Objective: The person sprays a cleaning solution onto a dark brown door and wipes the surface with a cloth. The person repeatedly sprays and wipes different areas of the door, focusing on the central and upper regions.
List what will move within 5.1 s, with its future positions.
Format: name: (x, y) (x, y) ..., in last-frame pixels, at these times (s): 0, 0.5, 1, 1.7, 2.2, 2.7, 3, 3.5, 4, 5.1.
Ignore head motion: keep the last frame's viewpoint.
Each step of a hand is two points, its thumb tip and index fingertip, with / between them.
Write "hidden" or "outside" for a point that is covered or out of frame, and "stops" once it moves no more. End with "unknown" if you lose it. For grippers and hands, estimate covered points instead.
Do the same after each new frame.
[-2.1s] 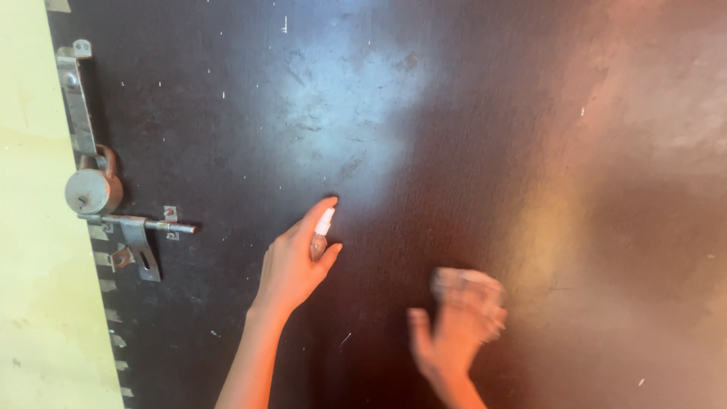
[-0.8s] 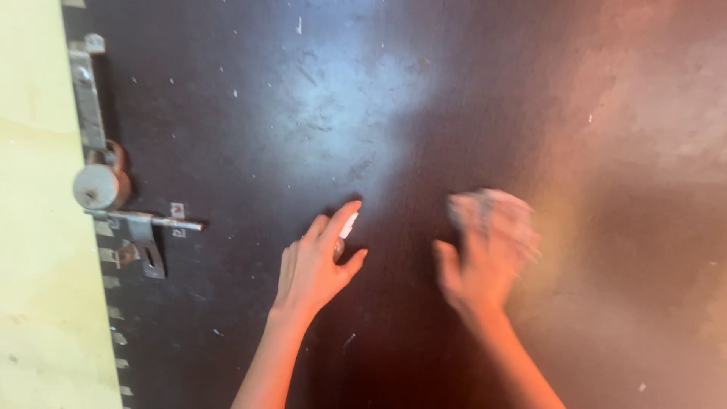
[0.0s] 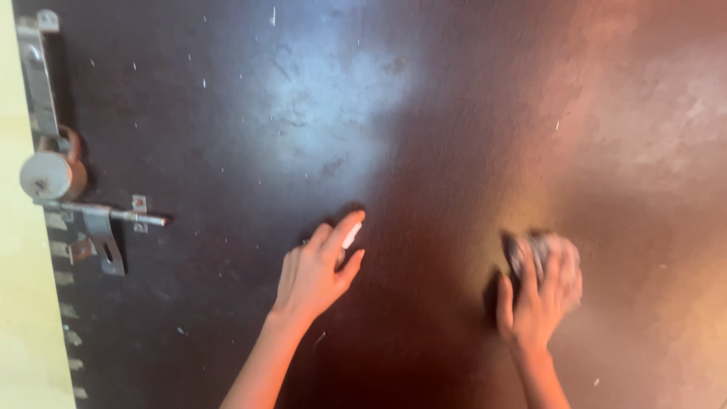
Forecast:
small clear spray bottle with white nozzle: (338, 258) (336, 260) (250, 239) (238, 237) (153, 249) (240, 232) (288, 243) (391, 273) (421, 298) (444, 334)
crumpled grey cloth: (544, 265) (442, 184) (446, 180) (383, 131) (374, 206) (251, 291) (412, 196) (394, 238) (475, 289) (541, 277)
left hand: (358, 253)/(359, 214) (357, 253)/(357, 215) (278, 223)/(261, 184) (264, 231)/(232, 187) (173, 208)/(110, 183) (262, 207)/(231, 173) (309, 225)/(293, 192) (409, 256)/(401, 222) (436, 286)/(439, 257) (457, 322)/(470, 301)
right hand: (499, 281)/(519, 250) (390, 225)/(414, 176) (394, 219)/(408, 172) (328, 176)/(341, 116) (344, 257)/(338, 205) (245, 327)/(232, 286) (368, 238)/(382, 187) (375, 277)/(374, 245) (432, 318)/(445, 285) (499, 297)/(522, 265)

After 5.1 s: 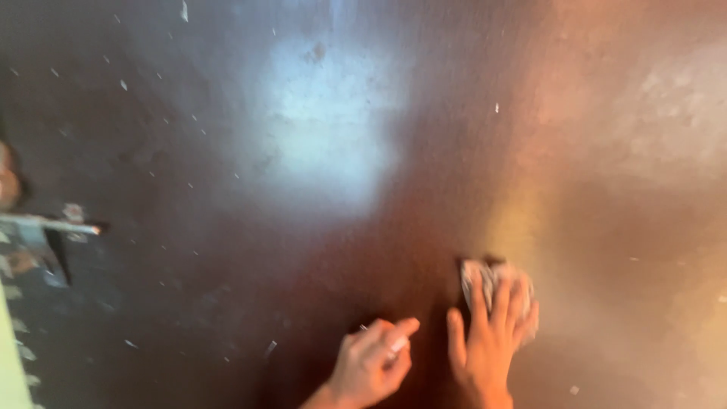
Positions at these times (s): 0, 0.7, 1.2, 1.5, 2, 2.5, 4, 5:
small clear spray bottle with white nozzle: (384, 358) (449, 344) (466, 323) (463, 317) (435, 318) (341, 308) (190, 241) (129, 245)
crumpled grey cloth: (498, 293) (590, 296) (580, 249) (636, 322) (493, 252) (483, 178) (281, 274) (341, 156)
left hand: (402, 343)/(411, 321) (466, 329)/(484, 307) (478, 312)/(496, 277) (475, 308)/(486, 275) (450, 308)/(457, 275) (361, 291)/(356, 256) (213, 224)/(194, 177) (149, 220)/(130, 186)
right hand: (454, 316)/(479, 280) (543, 302)/(580, 275) (538, 263)/(563, 226) (597, 312)/(647, 302) (455, 290)/(462, 246) (421, 219)/(459, 165) (264, 345)/(243, 287) (304, 210)/(303, 151)

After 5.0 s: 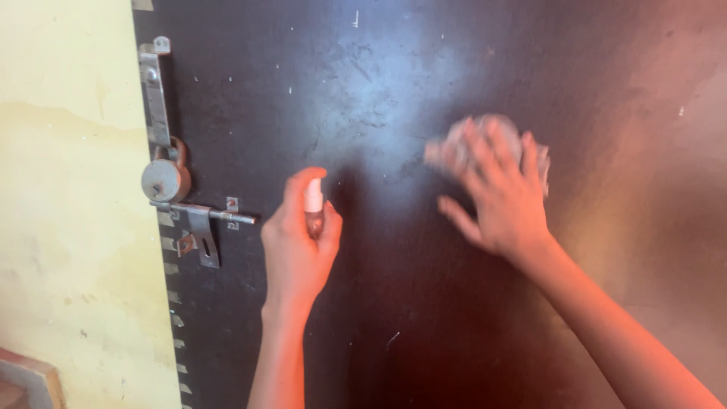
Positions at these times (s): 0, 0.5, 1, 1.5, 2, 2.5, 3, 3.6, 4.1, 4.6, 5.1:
small clear spray bottle with white nozzle: (314, 225) (281, 230) (275, 231) (275, 247) (251, 247) (316, 246) (402, 245) (478, 275) (482, 284) (501, 305) (500, 304)
crumpled grey cloth: (488, 153) (466, 181) (408, 226) (349, 212) (309, 131) (435, 176) (371, 216) (506, 240) (561, 290) (592, 275) (559, 304)
left hand: (328, 204)/(319, 173) (292, 199)/(278, 182) (286, 203)/(272, 189) (288, 214)/(269, 194) (261, 210)/(227, 185) (330, 212)/(305, 184) (414, 211)/(397, 186) (492, 256)/(494, 225) (498, 271)/(499, 243) (512, 293)/(534, 270) (511, 292)/(531, 269)
right hand: (443, 203)/(449, 146) (430, 235)/(427, 182) (385, 280)/(368, 230) (327, 274)/(319, 213) (286, 192)/(280, 126) (390, 224)/(406, 161) (374, 278)/(374, 229) (470, 274)/(501, 231) (507, 324)/(537, 283) (538, 303)/(575, 261) (515, 331)/(556, 292)

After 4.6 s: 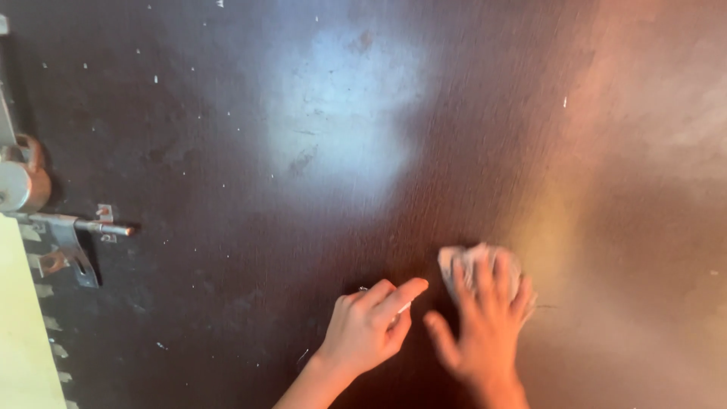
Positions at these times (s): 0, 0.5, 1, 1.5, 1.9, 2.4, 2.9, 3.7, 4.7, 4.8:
small clear spray bottle with white nozzle: (390, 322) (388, 321) (340, 292) (291, 274) (281, 276) (272, 265) (264, 257) (272, 260) (253, 269) (245, 266)
crumpled grey cloth: (486, 278) (461, 309) (597, 311) (680, 350) (391, 281) (333, 302) (449, 141) (358, 299) (502, 195) (537, 258)
left hand: (404, 305)/(420, 280) (402, 305)/(416, 279) (364, 270)/(360, 242) (312, 254)/(315, 223) (297, 265)/(306, 228) (303, 236)/(293, 200) (289, 231)/(277, 198) (293, 244)/(284, 206) (278, 249)/(271, 210) (274, 243)/(264, 203)
right hand: (436, 312)/(469, 264) (418, 343)/(458, 297) (530, 297)/(593, 286) (639, 346)/(686, 341) (356, 332)/(367, 275) (288, 358)/(295, 315) (387, 203)/(415, 132) (335, 362)/(334, 307) (424, 226)/(470, 171) (446, 268)/(511, 232)

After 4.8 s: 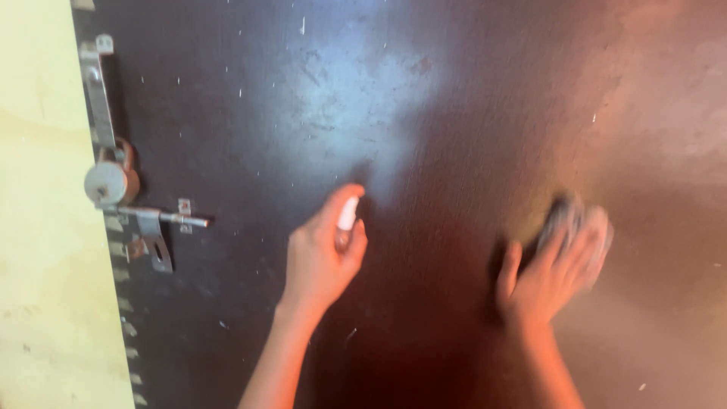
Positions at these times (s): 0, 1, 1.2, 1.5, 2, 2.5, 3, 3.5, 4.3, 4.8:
small clear spray bottle with white nozzle: (342, 239) (376, 246) (364, 239) (344, 233) (348, 232) (339, 233) (410, 254) (418, 264) (407, 251) (314, 234)
crumpled grey cloth: (576, 235) (415, 181) (538, 202) (568, 263) (416, 283) (379, 179) (554, 201) (462, 205) (542, 285) (447, 189)
left hand: (362, 221)/(358, 188) (394, 232)/(393, 198) (383, 225)/(379, 191) (362, 214)/(356, 182) (367, 216)/(361, 183) (359, 216)/(352, 182) (429, 241)/(431, 206) (436, 254)/(441, 221) (422, 235)/(428, 206) (331, 215)/(321, 185)
right hand: (495, 245)/(553, 214) (398, 231)/(399, 188) (488, 226)/(517, 187) (521, 293)/(542, 253) (402, 332)/(395, 284) (353, 229)/(363, 172) (496, 225)/(526, 184) (442, 253)/(446, 212) (499, 308)/(520, 273) (405, 235)/(425, 185)

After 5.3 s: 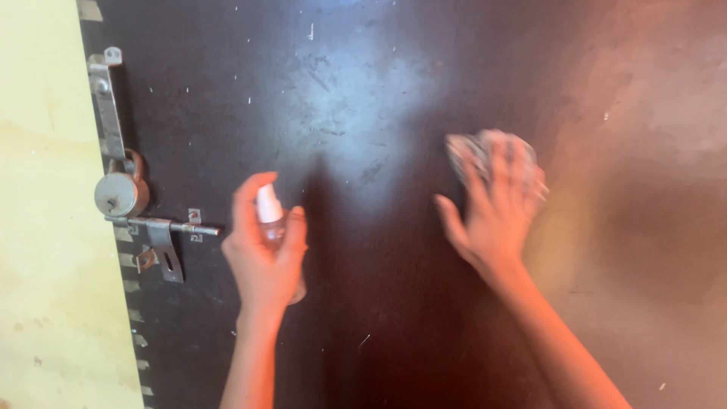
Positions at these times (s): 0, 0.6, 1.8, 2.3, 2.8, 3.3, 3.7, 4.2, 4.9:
small clear spray bottle with white nozzle: (279, 241) (352, 244) (371, 247) (395, 262) (395, 258) (390, 255) (354, 244) (391, 258) (378, 254)
crumpled grey cloth: (495, 166) (491, 202) (461, 174) (526, 214) (577, 226) (567, 304) (498, 296) (431, 244) (440, 186)
left hand: (295, 209)/(273, 179) (372, 222)/(363, 188) (389, 227)/(383, 195) (413, 243)/(412, 210) (413, 243)/(411, 210) (407, 241)/(407, 207) (374, 227)/(369, 192) (408, 244)/(408, 209) (395, 238)/(393, 204)
right hand: (440, 201)/(465, 152) (451, 239)/(461, 197) (417, 216)/(430, 169) (488, 257)/(502, 210) (514, 241)/(557, 205) (532, 340)/(539, 294) (445, 317)/(486, 275) (390, 283)/(400, 233) (399, 220)/(420, 176)

